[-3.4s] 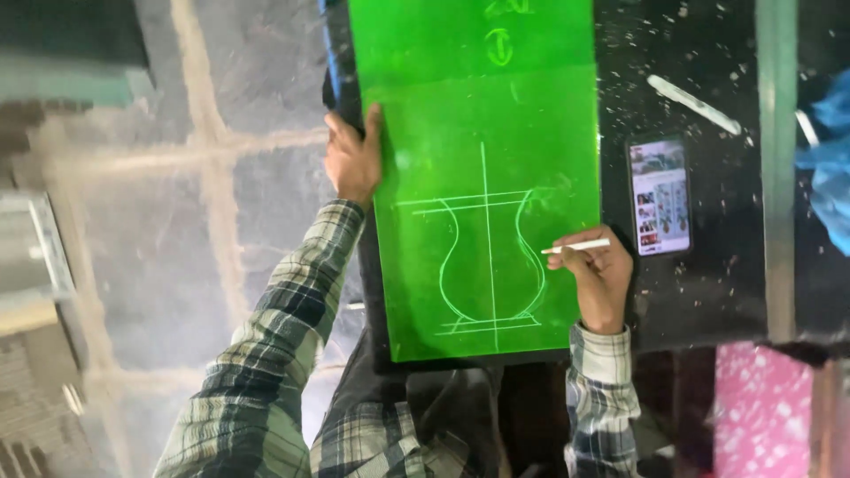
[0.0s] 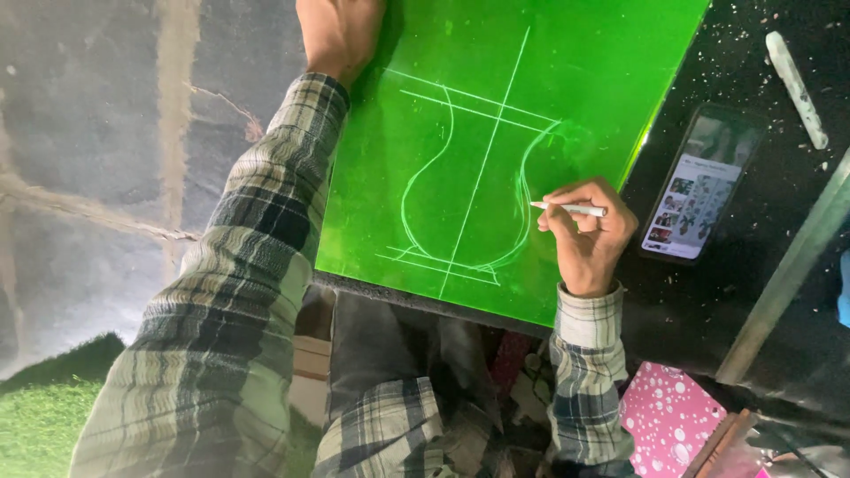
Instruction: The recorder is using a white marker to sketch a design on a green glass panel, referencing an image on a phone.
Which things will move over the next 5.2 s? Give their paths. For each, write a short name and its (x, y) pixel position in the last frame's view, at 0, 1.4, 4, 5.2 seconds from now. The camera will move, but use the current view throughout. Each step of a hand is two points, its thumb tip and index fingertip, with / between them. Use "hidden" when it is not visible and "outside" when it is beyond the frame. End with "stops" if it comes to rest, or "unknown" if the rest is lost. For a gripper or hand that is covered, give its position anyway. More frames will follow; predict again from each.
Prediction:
white marker pencil: (568, 208) (557, 277) (617, 467) (770, 171)
blue cloth: (843, 289) hidden (481, 476) (323, 237)
right hand: (553, 204)/(556, 201) (550, 268)/(554, 268) (548, 472)/(565, 448) (699, 184)/(753, 145)

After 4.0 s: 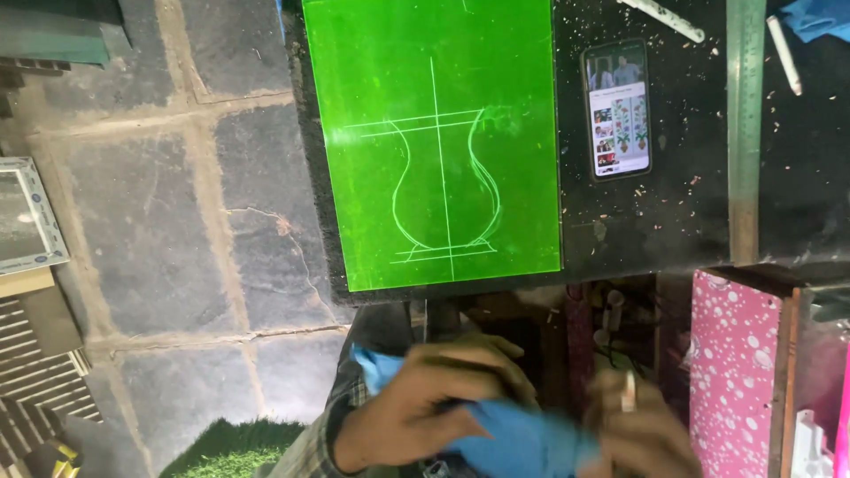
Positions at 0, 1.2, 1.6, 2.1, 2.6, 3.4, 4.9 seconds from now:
white marker pencil: (628, 393) (675, 106) (679, 121) (680, 133) (679, 118) (686, 145) hidden
blue cloth: (505, 432) (322, 292) (361, 247) (376, 241) (377, 241) (380, 241) (380, 232)
left hand: (500, 446)/(516, 427) (402, 308)/(396, 306) (461, 198)/(454, 185) (471, 174)/(473, 169) (459, 186)/(473, 167) (459, 187)/(479, 169) (484, 212)/(501, 195)
right hand: (573, 419)/(579, 393) (627, 140)/(650, 93) (665, 137)/(696, 82) (670, 138)/(700, 89) (638, 145)/(658, 93) (666, 167)/(661, 151) (636, 180)/(615, 190)

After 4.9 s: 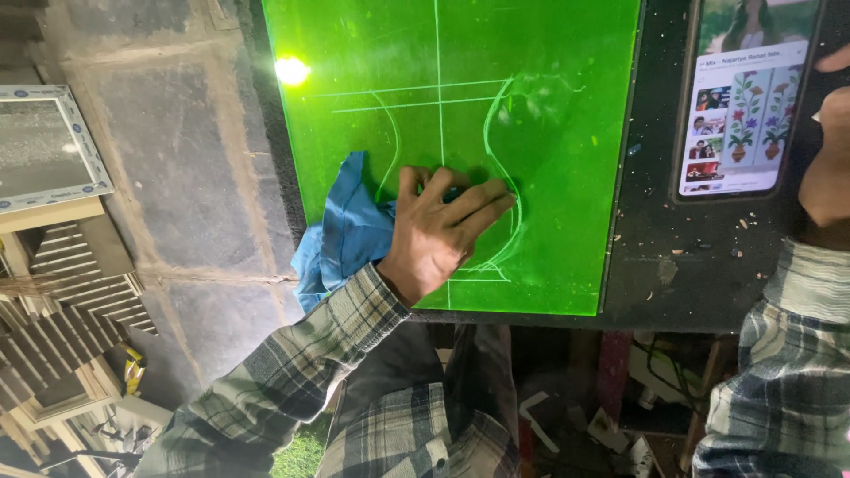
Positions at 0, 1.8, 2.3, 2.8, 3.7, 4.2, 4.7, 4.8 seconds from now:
white marker pencil: hidden hidden hidden (809, 140) (801, 154) (825, 252) outside outside
blue cloth: (348, 242) (369, 287) (377, 288) (376, 282) (377, 274) (456, 337) outside outside
left hand: (486, 215)/(508, 197) (501, 236)/(496, 232) (506, 221)/(500, 227) (486, 197)/(485, 205) (468, 163)/(466, 168) (588, 333)/(572, 326) unknown

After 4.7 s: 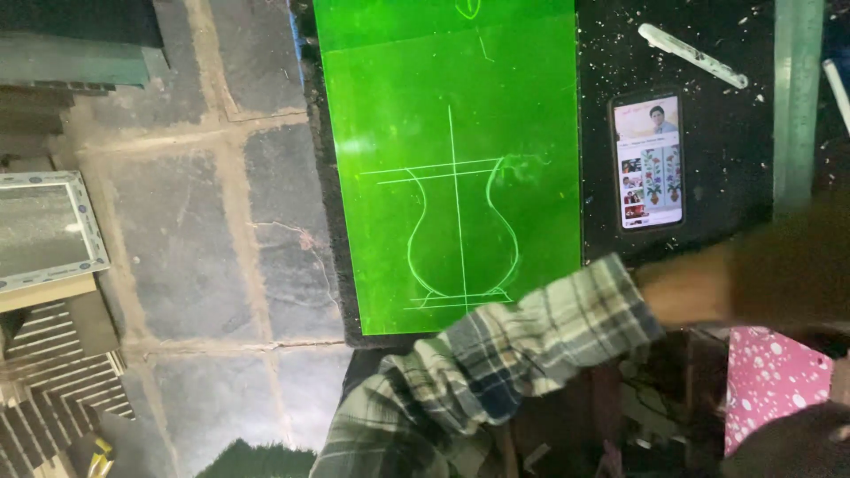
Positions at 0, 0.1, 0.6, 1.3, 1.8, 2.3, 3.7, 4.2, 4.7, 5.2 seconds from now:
white marker pencil: (765, 382) (779, 419) (551, 162) (541, 169) (535, 175) (527, 185) (535, 205) (538, 197) (532, 197) (539, 205)
blue cloth: (750, 242) (840, 229) hidden hidden hidden hidden hidden hidden hidden hidden
right hand: (823, 465)/(803, 439) (783, 431)/(764, 403) (535, 170)/(536, 162) (525, 168)/(528, 162) (522, 171)/(523, 168) (517, 184)/(512, 182) (524, 206)/(519, 205) (529, 201)/(524, 197) (522, 201)/(516, 198) (528, 205)/(523, 204)

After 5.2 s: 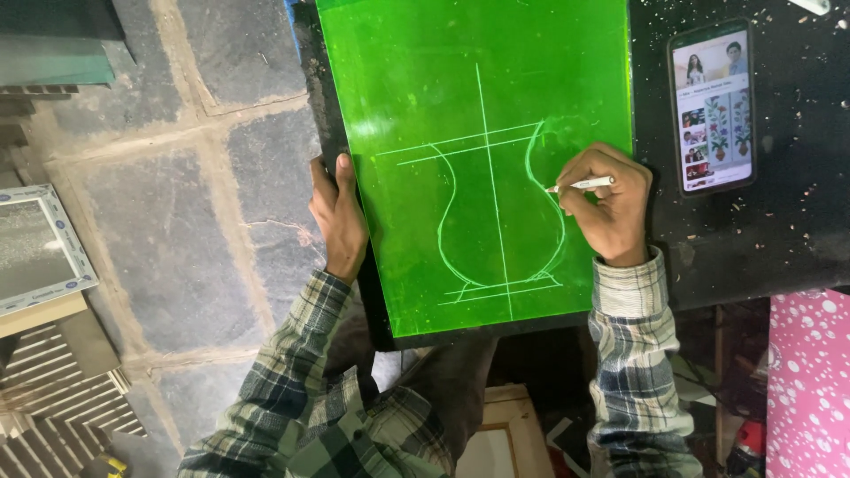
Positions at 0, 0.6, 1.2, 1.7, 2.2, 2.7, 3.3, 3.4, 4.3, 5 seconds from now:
white marker pencil: (580, 185) (604, 201) (612, 219) (609, 236) (589, 266) (630, 206) (614, 212) (614, 213) (608, 242) (587, 275)
left hand: (343, 156)/(345, 160) (351, 151)/(348, 157) (368, 146)/(349, 147) (369, 145)/(349, 142) (367, 142)/(351, 141) (369, 145)/(351, 145) (372, 146)/(352, 144) (371, 146)/(353, 145) stops
right hand: (567, 185)/(564, 185) (593, 201)/(587, 200) (601, 213)/(597, 214) (598, 229)/(596, 231) (582, 253)/(576, 261) (611, 206)/(622, 197) (599, 205)/(606, 206) (597, 205)/(605, 207) (597, 228)/(600, 233) (580, 264)/(576, 265)

